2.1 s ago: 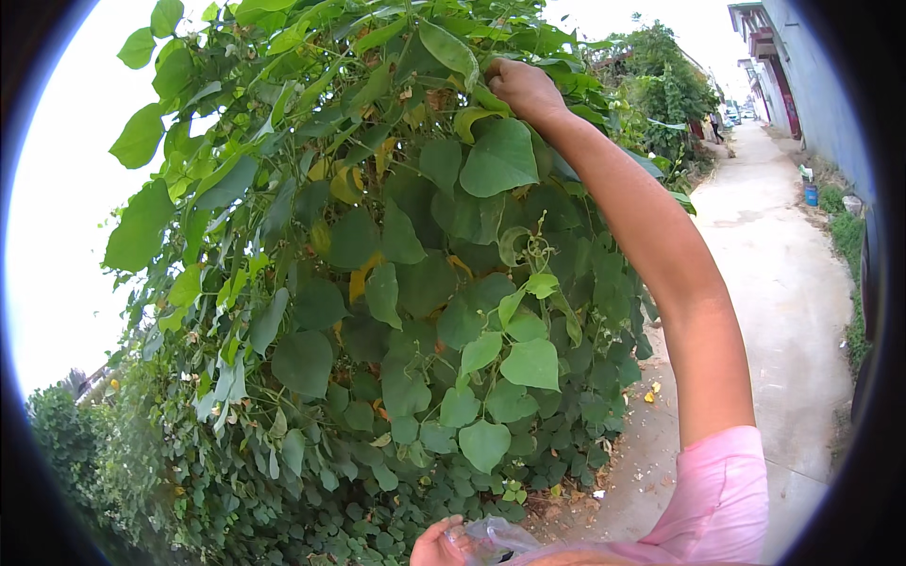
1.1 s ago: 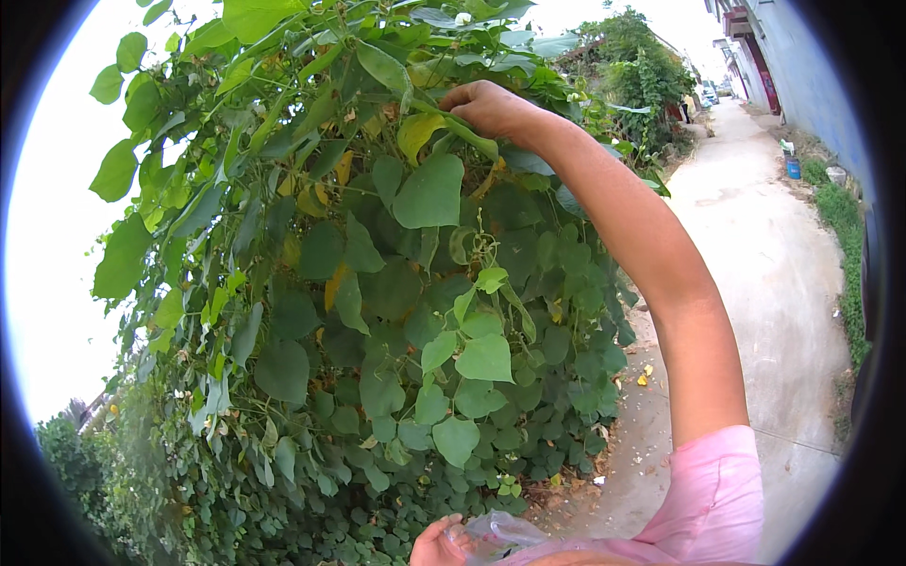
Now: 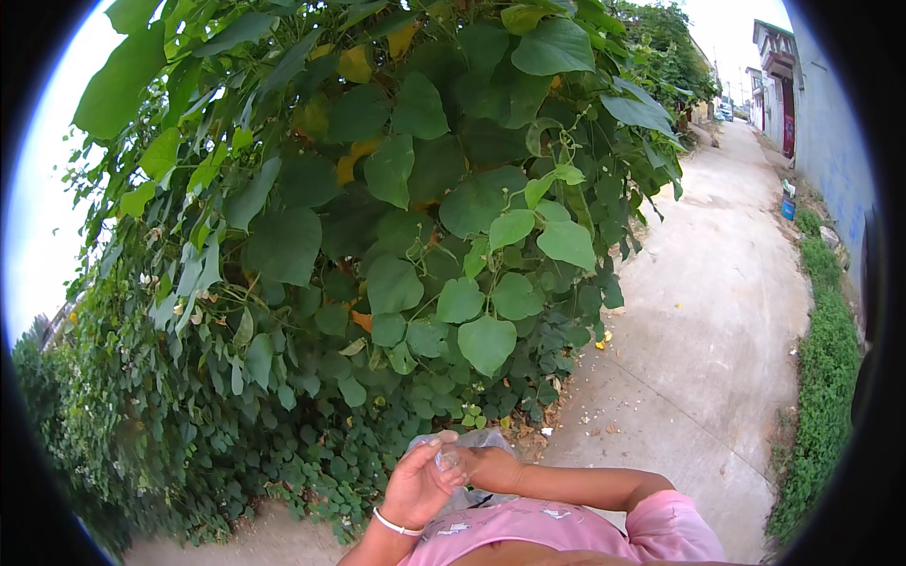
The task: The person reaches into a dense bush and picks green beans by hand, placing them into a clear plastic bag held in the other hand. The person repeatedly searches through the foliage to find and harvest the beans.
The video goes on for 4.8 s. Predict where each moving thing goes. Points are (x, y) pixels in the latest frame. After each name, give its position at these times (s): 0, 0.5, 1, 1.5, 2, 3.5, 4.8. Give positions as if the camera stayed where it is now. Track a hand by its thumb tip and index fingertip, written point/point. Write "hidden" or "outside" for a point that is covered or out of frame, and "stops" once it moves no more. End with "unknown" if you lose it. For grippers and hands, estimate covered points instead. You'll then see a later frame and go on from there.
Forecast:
clear plastic bag: (474, 460) (423, 485) (393, 504) (358, 513) (318, 521) hidden hidden
left hand: (431, 444)/(454, 438) (414, 450)/(432, 442) (384, 467)/(402, 459) (341, 483)/(355, 478) (331, 482)/(344, 478) (324, 474)/(331, 480) (326, 477)/(336, 478)
right hand: (464, 472)/(451, 462) (478, 466)/(471, 460) (301, 211)/(288, 188) (236, 173)/(248, 162) (320, 194)/(328, 182) outside outside

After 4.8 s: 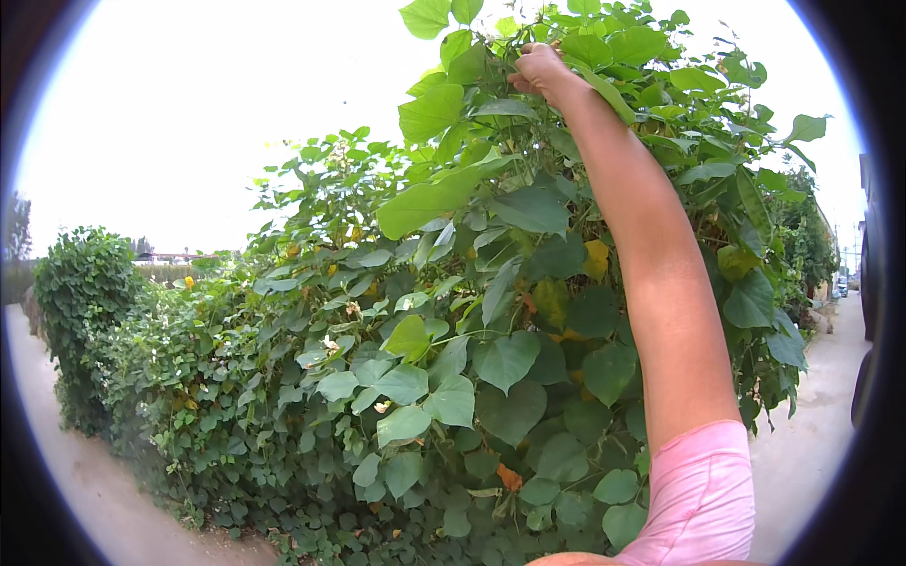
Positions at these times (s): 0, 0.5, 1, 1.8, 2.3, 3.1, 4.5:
left hand: outside outside outside outside outside outside (435, 548)/(463, 547)
right hand: (518, 64)/(518, 50) (547, 62)/(548, 59) (599, 74)/(593, 63) (605, 71)/(609, 82) (604, 68)/(607, 85) (596, 72)/(597, 81) outside

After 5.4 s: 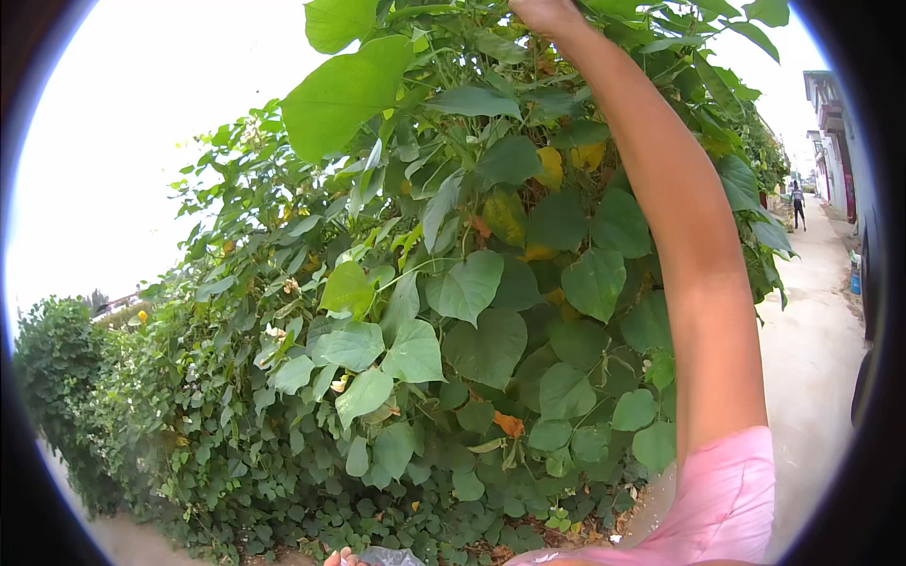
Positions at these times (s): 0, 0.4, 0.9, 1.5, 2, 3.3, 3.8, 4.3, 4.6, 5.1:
clear plastic bag: (389, 558) (376, 557) (359, 557) (413, 565) outside outside outside outside outside outside
green bean pods: hidden (478, 45) (469, 47) (511, 52) (541, 48) (544, 55) hidden hidden hidden hidden
left hand: (334, 553)/(344, 554) (337, 556)/(349, 559) (359, 559)/(372, 564) (368, 556)/(376, 561) (387, 564)/(396, 561) (391, 559)/(399, 558) (393, 561)/(402, 560) (386, 550)/(398, 548) stops
right hand: (521, 9)/(518, 11) (454, 25)/(463, 29) (460, 33)/(461, 33) (499, 46)/(490, 45) (507, 36)/(499, 30) (504, 41)/(501, 36) (522, 25)/(520, 27) unknown

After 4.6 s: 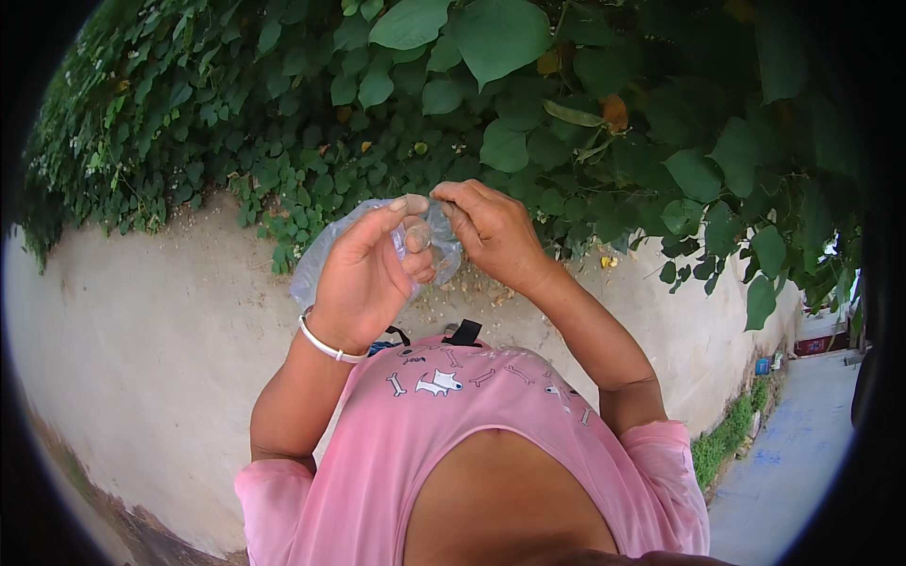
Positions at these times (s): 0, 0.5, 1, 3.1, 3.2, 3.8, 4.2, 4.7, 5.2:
clear plastic bag: (375, 255) (388, 269) (403, 235) (363, 153) (364, 152) (379, 158) (386, 167) (377, 170) (376, 172)
left hand: (391, 205)/(420, 204) (381, 207)/(412, 206) (353, 188)/(375, 190) (356, 126)/(360, 128) (358, 126)/(362, 128) (367, 135)/(372, 138) (372, 146)/(376, 152) stops
right hand: (452, 212)/(442, 194) (402, 272)/(385, 247) (569, 184)/(546, 195) unknown

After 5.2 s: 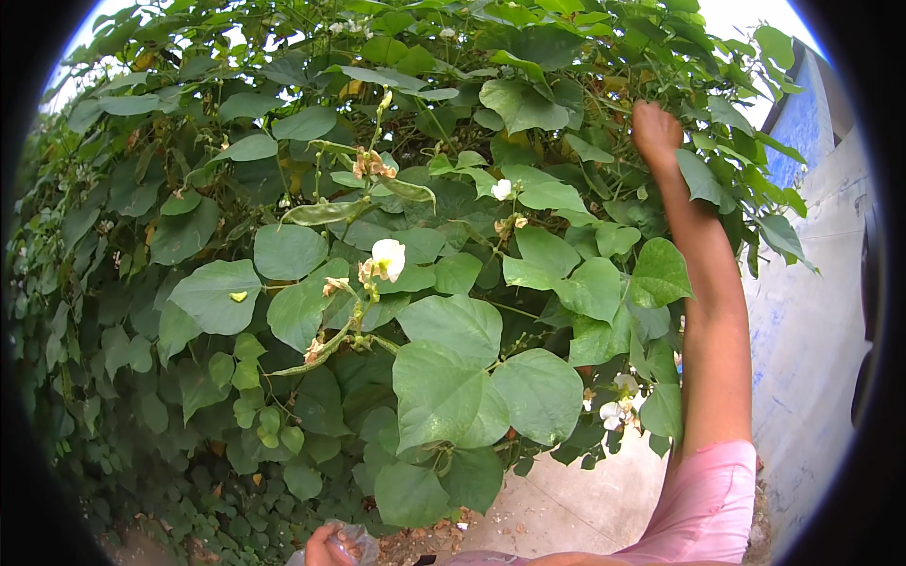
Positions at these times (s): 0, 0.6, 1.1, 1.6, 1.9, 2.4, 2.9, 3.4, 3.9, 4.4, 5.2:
clear plastic bag: (347, 545) (355, 542) (346, 550) (306, 556) outside outside outside outside outside outside (687, 471)
flat green bean pod: hidden (616, 81) (595, 117) (523, 553) (431, 562) hidden hidden hidden hidden hidden hidden
left hand: (332, 525)/(335, 532) (343, 521)/(344, 528) (339, 520)/(348, 524) (352, 527)/(364, 526) (393, 553)/(410, 548) outside outside/(562, 564) outside outside/(476, 554) (592, 489)/(584, 481) (693, 394)/(703, 384)
right hand: (644, 118)/(643, 117) (636, 101)/(638, 98) (629, 140)/(633, 127) (538, 559)/(530, 554) (444, 565)/(436, 558) outside outside/(531, 565) outside outside (587, 563)/(567, 563) (726, 241)/(713, 230)

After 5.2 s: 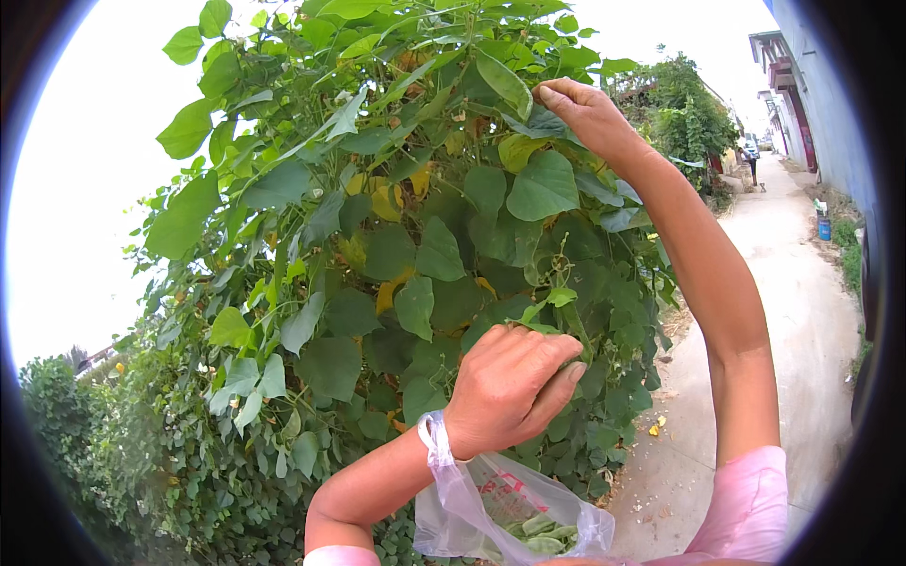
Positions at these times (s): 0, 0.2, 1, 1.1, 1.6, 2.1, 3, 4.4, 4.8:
clear plastic bag: (510, 512) (473, 492) (490, 428) (487, 420) (448, 422) (460, 441) (445, 439) (439, 425) (441, 431)
left hand: (563, 371)/(570, 351) (548, 334)/(553, 318) (481, 250)/(472, 214) (467, 238)/(459, 205) (448, 223)/(436, 220) (439, 235)/(428, 223) (438, 231)/(428, 239) (455, 242)/(447, 229) (410, 231)/(412, 212)
right hand: (543, 90)/(536, 91) (504, 64)/(488, 83) (397, 149)/(374, 150) (428, 139)/(400, 147) (508, 133)/(504, 124) (506, 69)/(497, 61) (469, 63)/(469, 59) (512, 107)/(497, 100) (464, 17)/(465, 13)

